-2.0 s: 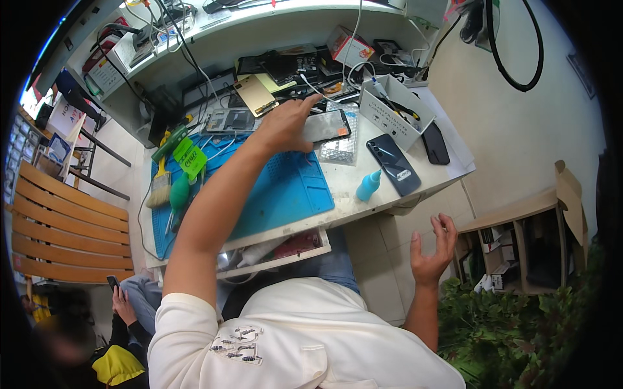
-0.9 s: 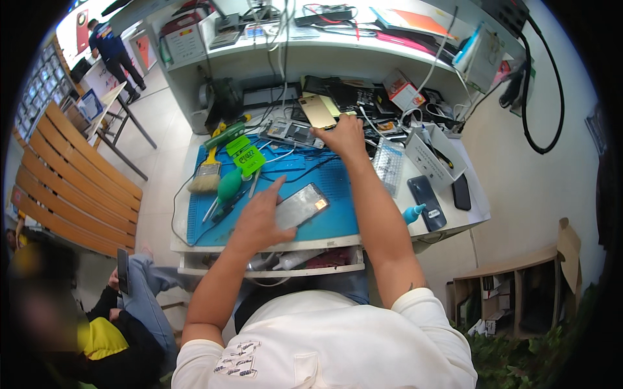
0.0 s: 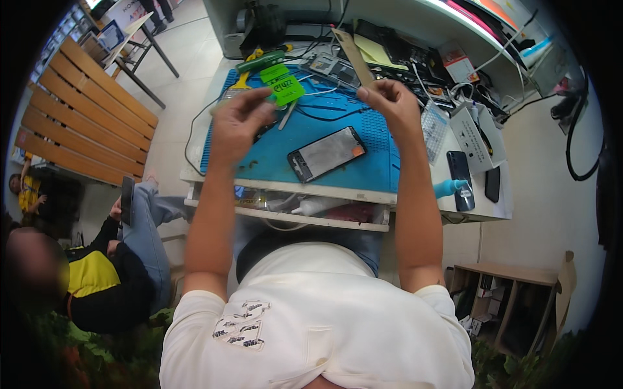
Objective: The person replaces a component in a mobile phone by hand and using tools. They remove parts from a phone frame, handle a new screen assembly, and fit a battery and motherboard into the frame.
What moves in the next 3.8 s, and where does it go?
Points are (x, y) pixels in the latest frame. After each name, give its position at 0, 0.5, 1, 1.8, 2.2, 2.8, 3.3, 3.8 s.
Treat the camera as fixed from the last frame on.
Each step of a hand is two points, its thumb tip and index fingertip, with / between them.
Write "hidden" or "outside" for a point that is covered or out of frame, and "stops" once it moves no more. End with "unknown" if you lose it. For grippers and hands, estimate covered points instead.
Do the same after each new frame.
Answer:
black phone frame with grey panel and orange sticker: (326, 154) (326, 154) (325, 153) (294, 142) (292, 143) (327, 166) (341, 151) (361, 151)
gold-backed phone screen: (354, 58) (274, 109) (249, 125) (227, 135) (213, 133) (230, 124) (233, 138) (224, 140)
left hand: (272, 111)/(271, 92) (280, 126)/(294, 106) (243, 133)/(269, 114) (206, 146)/(246, 120) (182, 148)/(237, 115) (196, 140)/(257, 109) (181, 154)/(269, 122) (192, 147)/(247, 122)
right hand: (361, 92)/(368, 86) (297, 166)/(312, 119) (363, 158)/(343, 129) (315, 158)/(306, 110) (304, 167)/(300, 117) (361, 176)/(318, 137) (378, 144)/(326, 125) (399, 145)/(342, 120)

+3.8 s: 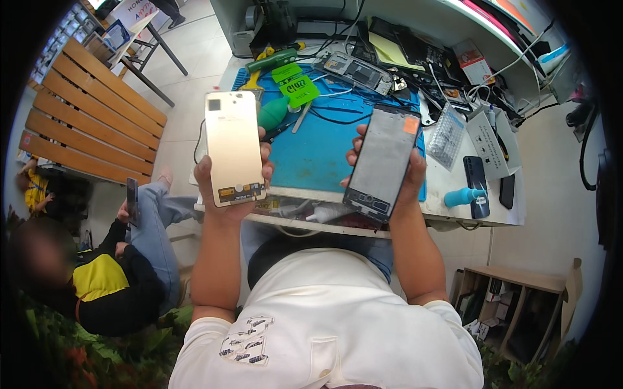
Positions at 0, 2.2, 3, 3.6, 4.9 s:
black phone frame with grey panel and orange sticker: (383, 162) (383, 156) (381, 168) (406, 166) (409, 170)
gold-backed phone screen: (235, 148) (339, 176) stops
green rubber air blower: (273, 114) (317, 157) (417, 66) (348, 99) (314, 86)
left hand: (200, 156)/(259, 127) (303, 114)/(297, 128) (430, 44)/(417, 48) (361, 85)/(351, 89) (323, 70)/(319, 72)
right hand: (421, 155)/(360, 125) (413, 148)/(368, 114) (410, 154)/(358, 126) (436, 160)/(393, 130) (437, 165)/(390, 133)

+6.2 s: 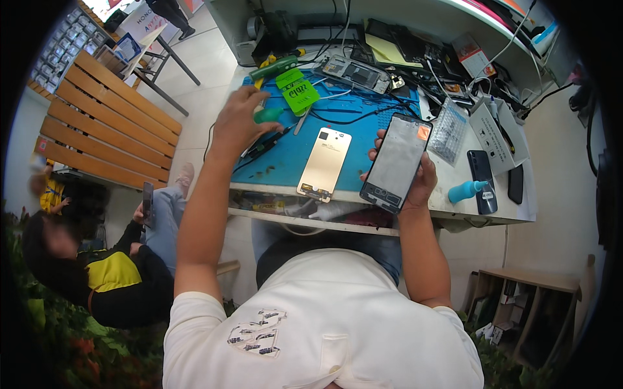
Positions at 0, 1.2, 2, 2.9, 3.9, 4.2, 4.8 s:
black phone frame with grey panel and orange sticker: (397, 162) (375, 180) (357, 170) (386, 172) (371, 161) (372, 161) (378, 164)
gold-backed phone screen: (325, 163) (325, 163) (325, 163) (318, 149) (301, 163) (303, 166) (315, 166)
green rubber air blower: (267, 116) (265, 130) stops
left hand: (281, 122)/(267, 97) (277, 194)/(285, 192) (275, 187)/(290, 187) (312, 173)/(325, 153) (275, 140)/(312, 133) (289, 150)/(312, 138) (322, 160)/(328, 130)
right hand: (430, 156)/(383, 130) (394, 164)/(355, 153) (370, 154)/(339, 154) (408, 157)/(364, 146) (394, 151)/(359, 133) (395, 150)/(361, 131) (407, 161)/(360, 133)

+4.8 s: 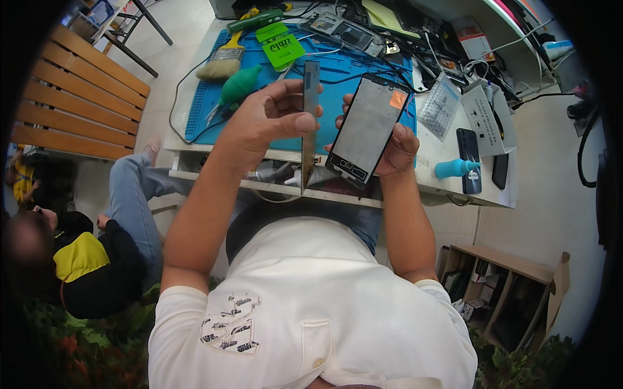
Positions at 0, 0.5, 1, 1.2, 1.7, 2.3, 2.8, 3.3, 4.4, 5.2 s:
black phone frame with grey panel and orange sticker: (367, 129) (362, 130) (351, 130) (345, 125) (358, 106) (357, 104) (357, 101) hidden hidden hidden
gold-backed phone screen: (310, 124) (324, 128) (331, 126) (331, 128) (337, 127) (339, 126) (339, 124) (345, 125) stops
left hand: (310, 119)/(314, 87) (335, 126)/(326, 92) (342, 123)/(331, 100) (341, 124)/(326, 100) (351, 129)/(322, 98) (350, 134)/(323, 97) (344, 139)/(329, 96) (354, 139)/(331, 94) (353, 131)/(336, 91) (351, 142)/(340, 91)
right hand: (402, 130)/(348, 94) (395, 128)/(347, 96) (373, 126)/(340, 102) (362, 122)/(334, 104) (363, 118)/(337, 105) (359, 115)/(336, 102) (357, 111)/(335, 99) (370, 111)/(344, 98) (368, 104)/(342, 93) (359, 116)/(337, 97)

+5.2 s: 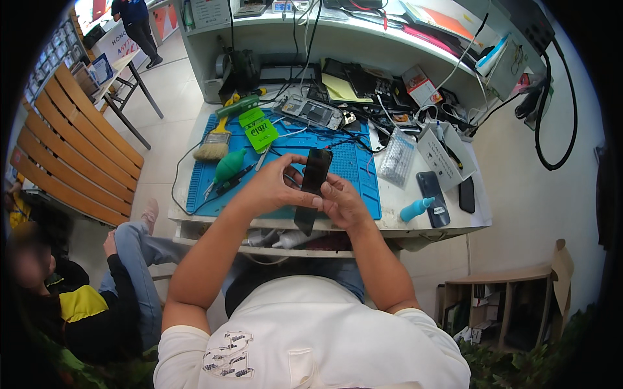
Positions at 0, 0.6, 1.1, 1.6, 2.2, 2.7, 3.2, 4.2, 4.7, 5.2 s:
gold-backed phone screen: (312, 189) (316, 189) (317, 188) (319, 184) (309, 164) (310, 165) (308, 164) (303, 171) stops
left hand: (319, 205)/(308, 165) (323, 206)/(314, 163) (324, 211)/(317, 159) (320, 214)/(319, 154) (314, 188)/(295, 142) (315, 187)/(295, 143) (317, 188)/(294, 143) (293, 139)/(297, 137) (294, 137)/(297, 136) (296, 134)/(298, 132)
right hand: (325, 183)/(307, 170) (330, 186)/(309, 170) (332, 192)/(311, 167) (326, 204)/(311, 166) (339, 159)/(335, 159) (340, 153)/(337, 157) (336, 152)/(335, 151) (333, 151)/(331, 149) (334, 146)/(329, 145) (333, 140)/(330, 141)

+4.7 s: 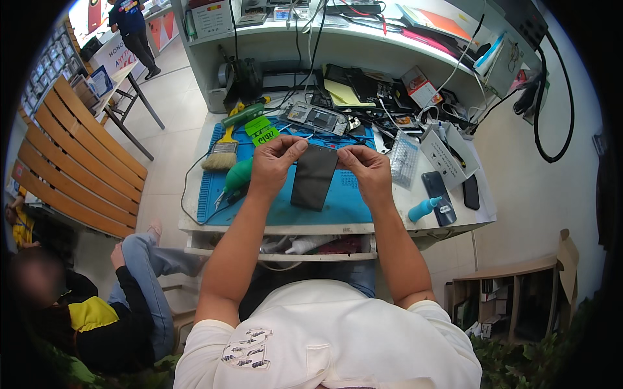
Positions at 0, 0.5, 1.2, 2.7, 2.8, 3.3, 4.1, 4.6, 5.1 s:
gold-backed phone screen: (314, 177) (314, 176) (313, 173) (314, 171) (313, 171) (312, 171) (301, 181) (299, 181) (303, 177)
left hand: (303, 144)/(305, 143) (305, 142)/(306, 139) (298, 145)/(301, 142) (307, 156)/(302, 135) (306, 156)/(302, 135) (305, 155)/(303, 135) (301, 154)/(298, 144) (297, 154)/(297, 143) (288, 149)/(291, 140)
right hand: (343, 151)/(338, 151) (341, 145)/(338, 147) (334, 148)/(334, 150) (341, 141)/(336, 142) (342, 141)/(337, 142) (334, 150)/(333, 147) (314, 165)/(312, 155) (307, 164)/(308, 154) (319, 163)/(320, 154)

